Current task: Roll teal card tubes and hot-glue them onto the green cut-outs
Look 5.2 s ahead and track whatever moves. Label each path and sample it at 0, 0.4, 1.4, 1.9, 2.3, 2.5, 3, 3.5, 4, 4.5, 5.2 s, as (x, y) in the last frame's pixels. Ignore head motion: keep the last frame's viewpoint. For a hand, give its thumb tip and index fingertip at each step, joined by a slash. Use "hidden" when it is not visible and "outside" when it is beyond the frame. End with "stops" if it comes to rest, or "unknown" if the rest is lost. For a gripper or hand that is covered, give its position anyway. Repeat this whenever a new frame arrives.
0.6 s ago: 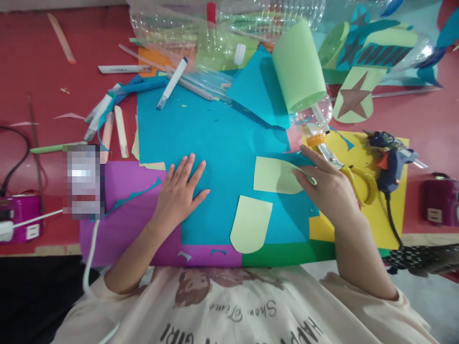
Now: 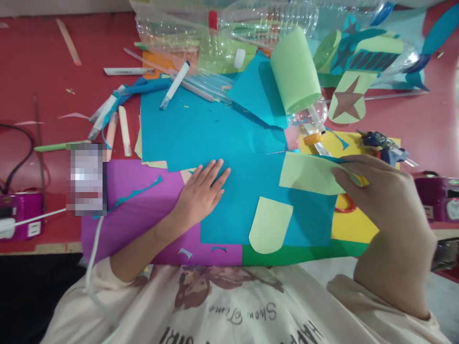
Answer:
light green arch-shaped cut-out: (308, 174) (263, 170) (224, 151) stops
white marker with black end: (316, 118) (316, 118) (343, 107) (272, 134) (268, 133) (269, 130) (273, 131) (278, 132) (283, 133) (283, 140) (284, 152)
left hand: (223, 189)/(230, 170) (240, 200)/(251, 194) (235, 194)/(241, 173) stops
right hand: (333, 170)/(332, 174) (270, 152)/(261, 157) (333, 105)/(338, 112) (267, 135)/(258, 130) (255, 131)/(251, 127) (258, 129)/(252, 122) (252, 133)/(252, 129) (251, 133)/(251, 128) (272, 139)/(268, 110) (326, 136)/(306, 125) (266, 141)/(260, 150)

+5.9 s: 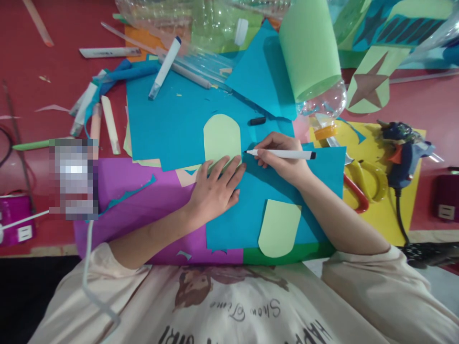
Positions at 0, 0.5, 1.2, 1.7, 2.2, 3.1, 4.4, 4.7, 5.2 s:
white marker with black end: (281, 154) (282, 154) (287, 148) (274, 143) (272, 144) (267, 172) (268, 173) (269, 175) (265, 172)
black marker cap: (257, 121) (257, 121) (257, 121) (256, 127) (256, 135) (230, 168) (231, 176) (233, 177) (228, 174)
left hand: (236, 188)/(245, 165) (236, 187)/(245, 165) (237, 186)/(245, 165) (236, 186)/(245, 165) (237, 186)/(244, 165) (235, 171)/(234, 166) (235, 183)/(237, 175) (236, 184)/(238, 175) (232, 184)/(238, 148)
right hand: (253, 151)/(257, 153) (255, 152)/(257, 156) (265, 138)/(259, 144) (261, 141)/(255, 129) (256, 139)/(256, 132) (245, 178)/(240, 166) (251, 172)/(251, 174) (251, 172)/(252, 177) (247, 169)/(246, 173)

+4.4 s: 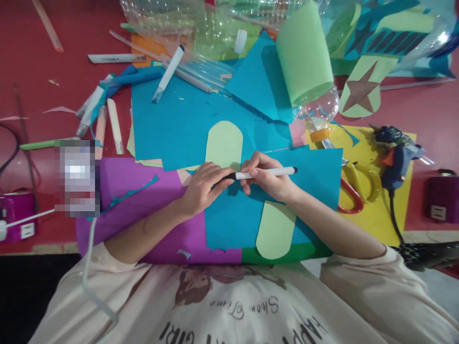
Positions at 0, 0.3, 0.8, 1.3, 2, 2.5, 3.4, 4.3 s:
light green arch-shaped cut-out: (224, 147) (224, 147) (224, 147) (224, 147) (224, 147) (224, 147) (224, 147) (207, 153)
light green arch-shaped cut-out: (276, 230) (276, 230) (276, 230) (276, 230) (276, 230) (276, 230) (274, 232) (277, 109)
white marker with black end: (265, 173) (267, 174) (263, 172) (263, 175) (263, 176) (265, 175) (192, 123) (184, 127)
black marker cap: (231, 176) (233, 177) (228, 174) (230, 173) (229, 173) (232, 174) hidden (164, 143)
left hand: (234, 182)/(236, 175) (235, 184)/(238, 175) (232, 183)/(237, 149) (228, 192)/(232, 147) (233, 194)/(233, 148) (234, 196)/(234, 151) (199, 155)/(204, 134) (205, 163)/(213, 154)
right hand: (250, 171)/(249, 174) (249, 172)/(251, 176) (246, 168)/(245, 172) (246, 172)/(245, 174) (245, 172)/(247, 175) (245, 171)/(247, 176) (270, 222)/(276, 210) (288, 127)/(302, 111)

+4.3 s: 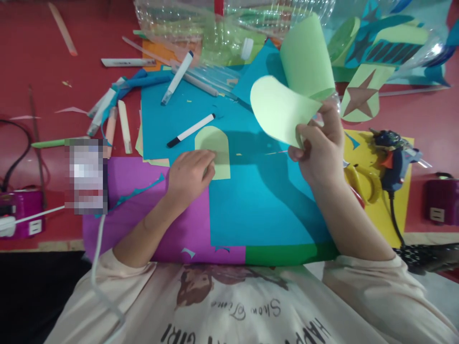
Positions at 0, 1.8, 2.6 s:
light green arch-shaped cut-out: (214, 153) (192, 147) (192, 147)
light green arch-shaped cut-out: (283, 112) (246, 129) (246, 129)
teal card sheet: (274, 199) (258, 179) (274, 214)
left hand: (212, 163)/(219, 155) (212, 140)/(207, 150) (238, 152)/(243, 167)
right hand: (293, 129)/(306, 114) (271, 141)/(275, 147) (249, 154)/(252, 161)

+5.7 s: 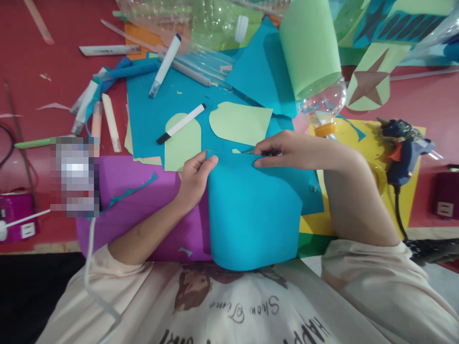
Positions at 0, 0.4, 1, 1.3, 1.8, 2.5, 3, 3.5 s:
teal card sheet: (255, 210) (255, 210) (256, 216) (254, 220) (256, 224) (256, 220) (258, 203) (264, 186)
right hand: (251, 166)/(265, 169) (251, 166)/(266, 169) (252, 168)/(269, 170) (253, 173)/(270, 172) (234, 168)/(245, 174) (232, 165)/(240, 171) (244, 139)/(250, 148) (257, 119)/(260, 128)

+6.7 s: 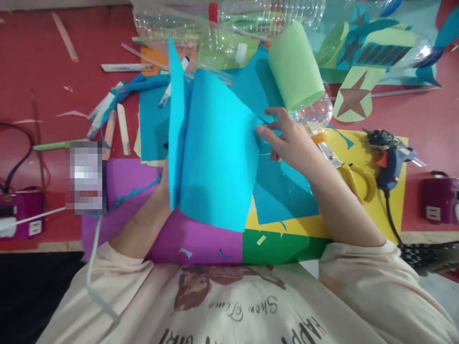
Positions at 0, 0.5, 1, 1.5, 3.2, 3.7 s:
teal card sheet: hidden (229, 145) (280, 133) (269, 158) (237, 162) hidden
right hand: (254, 129)/(256, 117) (269, 124)/(275, 101) unknown

